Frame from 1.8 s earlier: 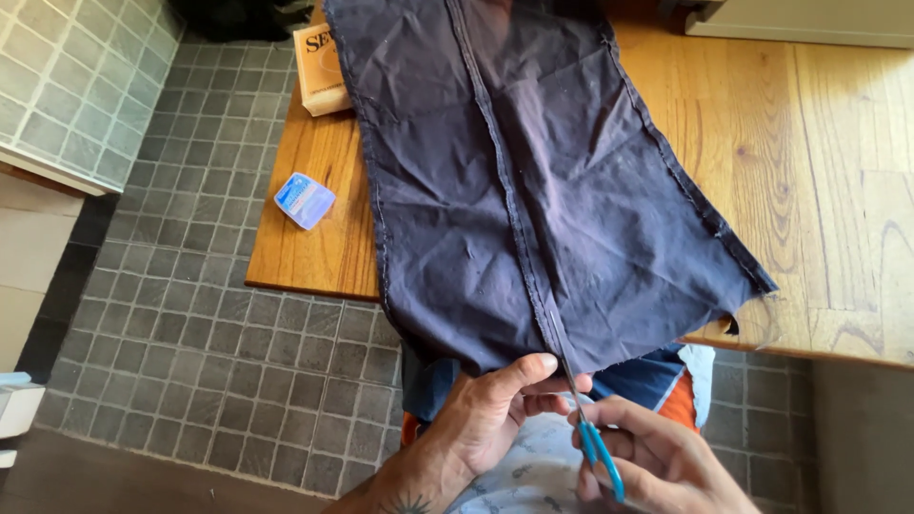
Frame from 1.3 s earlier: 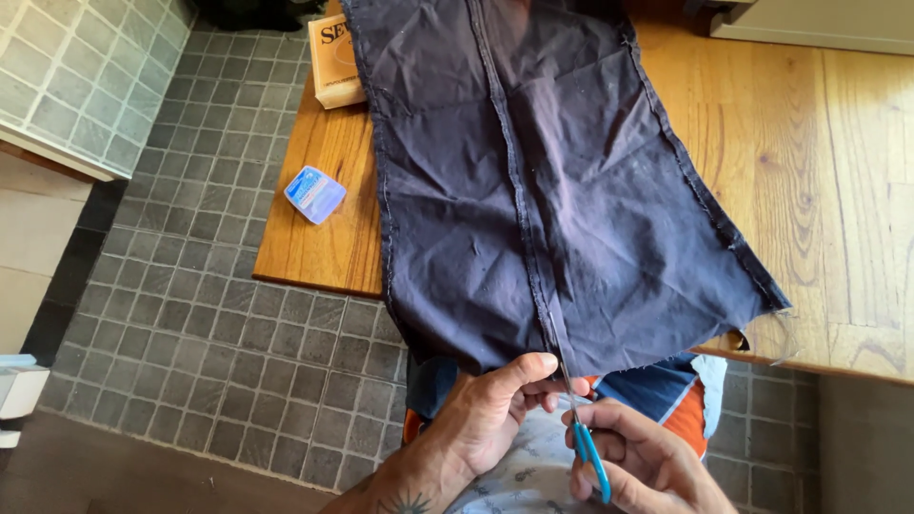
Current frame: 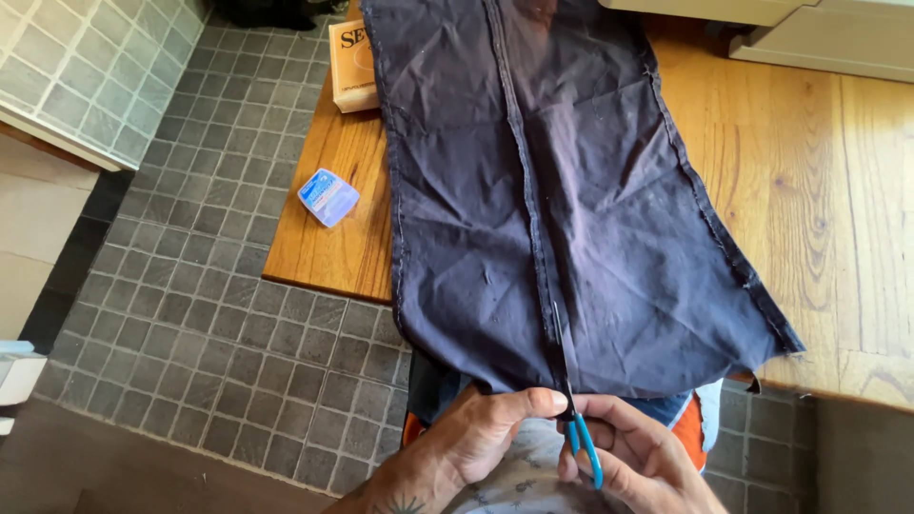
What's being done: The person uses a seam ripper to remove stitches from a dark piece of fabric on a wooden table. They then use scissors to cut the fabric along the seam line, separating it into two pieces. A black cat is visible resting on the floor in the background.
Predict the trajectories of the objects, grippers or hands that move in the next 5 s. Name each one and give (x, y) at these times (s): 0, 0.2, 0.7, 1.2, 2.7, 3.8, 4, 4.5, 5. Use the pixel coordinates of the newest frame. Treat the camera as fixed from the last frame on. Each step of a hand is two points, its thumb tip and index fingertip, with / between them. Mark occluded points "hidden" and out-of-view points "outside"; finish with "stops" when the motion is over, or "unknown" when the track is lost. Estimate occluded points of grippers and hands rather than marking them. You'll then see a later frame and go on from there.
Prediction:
teal-handled scissors: (571, 403) (571, 396) (569, 385) (576, 407) (562, 377) (563, 375) (566, 375) (570, 380) (601, 407)
left hand: (558, 398)/(566, 393) (559, 396)/(558, 400) (553, 404)/(562, 391) (549, 344)/(555, 354) (546, 348)/(518, 394) (551, 368)/(537, 366) (551, 371)/(529, 376) (542, 368)/(529, 401) (570, 353)/(567, 377)
right hand: (584, 456)/(559, 411) (580, 446)/(556, 402) (577, 435)/(564, 395) (592, 463)/(572, 420) (579, 429)/(555, 380) (575, 423)/(555, 380) (581, 425)/(560, 381) (589, 429)/(560, 385) (619, 455)/(596, 413)

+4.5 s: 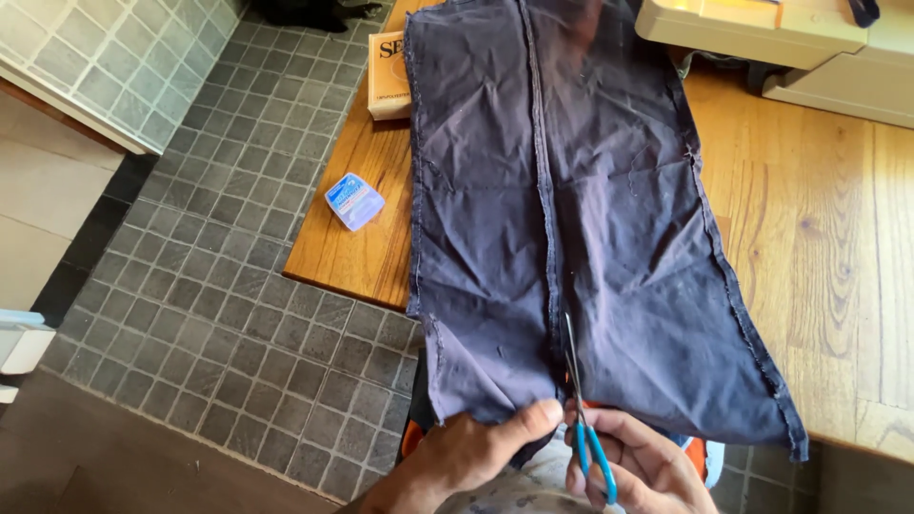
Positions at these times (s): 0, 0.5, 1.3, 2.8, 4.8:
dark navy fabric piece: (571, 231) (592, 231) (675, 230) (610, 225) hidden
teal-handled scissors: (580, 413) (609, 443) (647, 437) (612, 391) (752, 396)
left hand: (555, 399)/(537, 430) (584, 387)/(580, 411) (657, 374)/(629, 391) (587, 390)/(554, 385) unknown
right hand: (598, 466)/(569, 416) (625, 495)/(604, 448) (653, 496)/(629, 445) (627, 442)/(592, 396) (746, 456)/(740, 382)

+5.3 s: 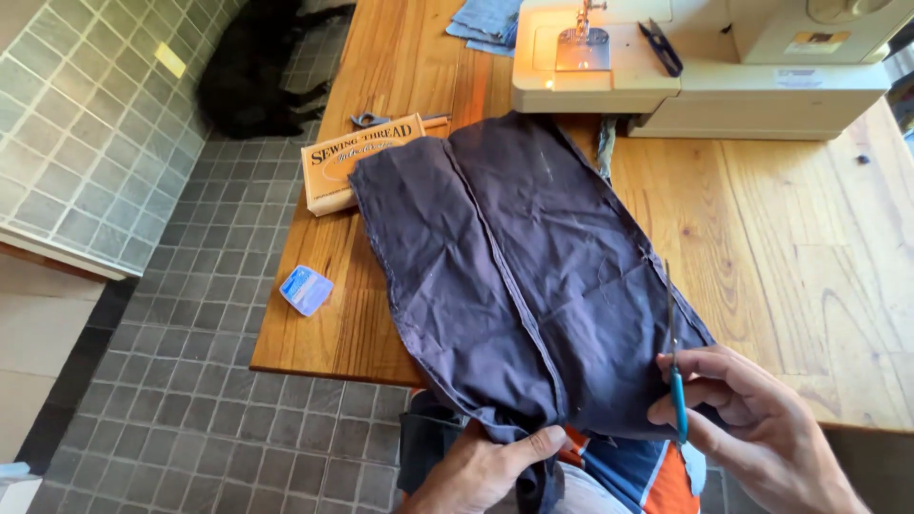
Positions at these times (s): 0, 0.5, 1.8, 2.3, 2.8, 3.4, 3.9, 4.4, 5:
dark navy fabric piece: (526, 300) (545, 292) (598, 261) (594, 264) (596, 268) (600, 267) (596, 269) stops
teal-handled scissors: (674, 363) (593, 312) hidden (585, 362) (579, 359) (585, 343) (587, 336) (591, 323) (586, 304)
left hand: (559, 435)/(534, 389) (579, 417)/(539, 378) (568, 280)/(545, 268) (569, 290)/(561, 305) (569, 288)/(542, 249) (574, 299)/(523, 263) (571, 300)/(544, 283) (569, 311)/(541, 285) (567, 323)/(540, 297)
right hand: (684, 416)/(664, 367) (598, 345)/(588, 311) unknown

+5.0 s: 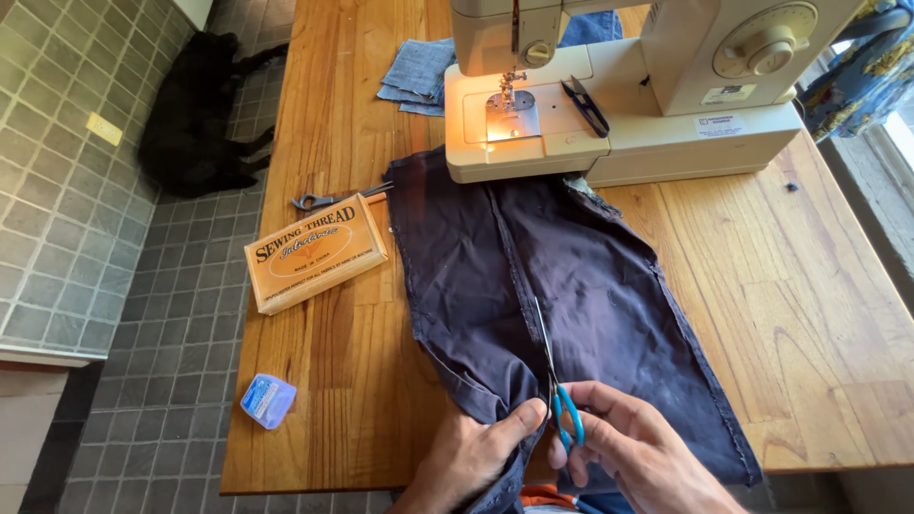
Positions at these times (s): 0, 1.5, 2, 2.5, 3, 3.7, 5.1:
dark navy fabric piece: (557, 328) (534, 332) (531, 333) (528, 328) (526, 334) (515, 334) (517, 338)
teal-handled scissors: (554, 383) (542, 347) (539, 338) (533, 325) (528, 325) (530, 352) (502, 332)
left hand: (537, 408)/(510, 370) (534, 438)/(550, 413) (537, 448)/(548, 405) (531, 461)/(535, 382) (528, 483)/(528, 389) (420, 513)/(396, 506) (490, 333)/(455, 271)
right hand: (570, 412)/(542, 410) (555, 374)/(531, 378) (552, 364)/(530, 370) (544, 350)/(522, 354) (539, 349)/(517, 350) (542, 379)/(527, 380) (510, 354)/(500, 360)

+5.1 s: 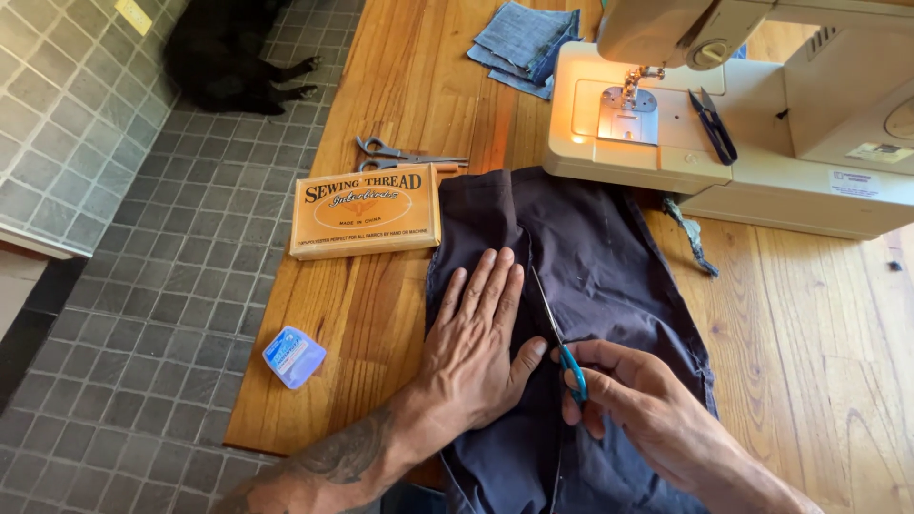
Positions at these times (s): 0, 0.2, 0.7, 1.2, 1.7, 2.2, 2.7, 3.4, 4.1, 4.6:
dark navy fabric piece: (564, 350) (569, 352) (586, 375) (581, 373) (581, 371) (579, 369) (586, 374) (603, 380) (630, 399) (624, 408)
teal-handled scissors: (561, 344) (567, 349) (598, 392) (590, 374) (587, 361) (580, 350) (594, 361) (643, 393) (649, 422) (648, 422)
left hand: (542, 340)/(518, 265) (543, 342)/(517, 266) (577, 384)/(559, 301) (581, 387)/(549, 304) (588, 401)/(541, 303) (592, 406)/(538, 303) (587, 406)/(541, 312) (581, 268)/(558, 257) (632, 350)/(629, 293) (625, 355)/(612, 276)
right hand: (570, 370)/(550, 372) (579, 376)/(557, 365) (614, 427)/(583, 418) (599, 403)/(576, 403) (602, 388)/(573, 383) (593, 373)/(571, 378) (615, 392)/(580, 375) (678, 445)/(627, 408) (684, 482)/(631, 424) (691, 488)/(630, 423)

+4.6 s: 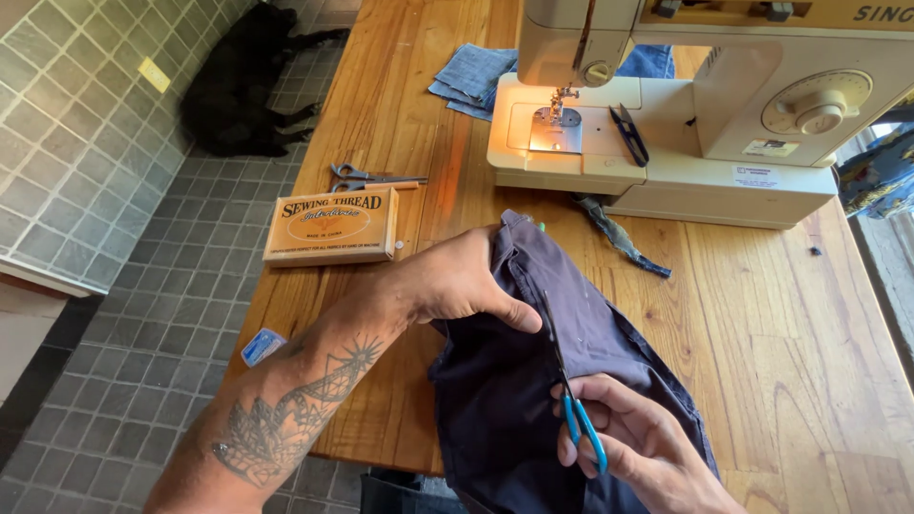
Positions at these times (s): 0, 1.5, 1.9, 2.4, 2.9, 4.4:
dark navy fabric piece: (557, 385) (551, 416) (550, 410) (548, 413) (545, 422) (544, 437)
teal-handled scissors: (567, 391) (583, 371) (589, 372) (580, 374) (584, 373) (594, 372)
left hand: (540, 329)/(539, 267) (559, 382)/(568, 323) (558, 339)/(563, 281) (550, 330)/(546, 272) (552, 358)/(555, 296) (568, 299)/(549, 315)
right hand: (597, 442)/(557, 396) (617, 432)/(572, 371) (620, 434)/(586, 374) (608, 434)/(571, 374) (619, 436)/(583, 365) (615, 440)/(582, 367)

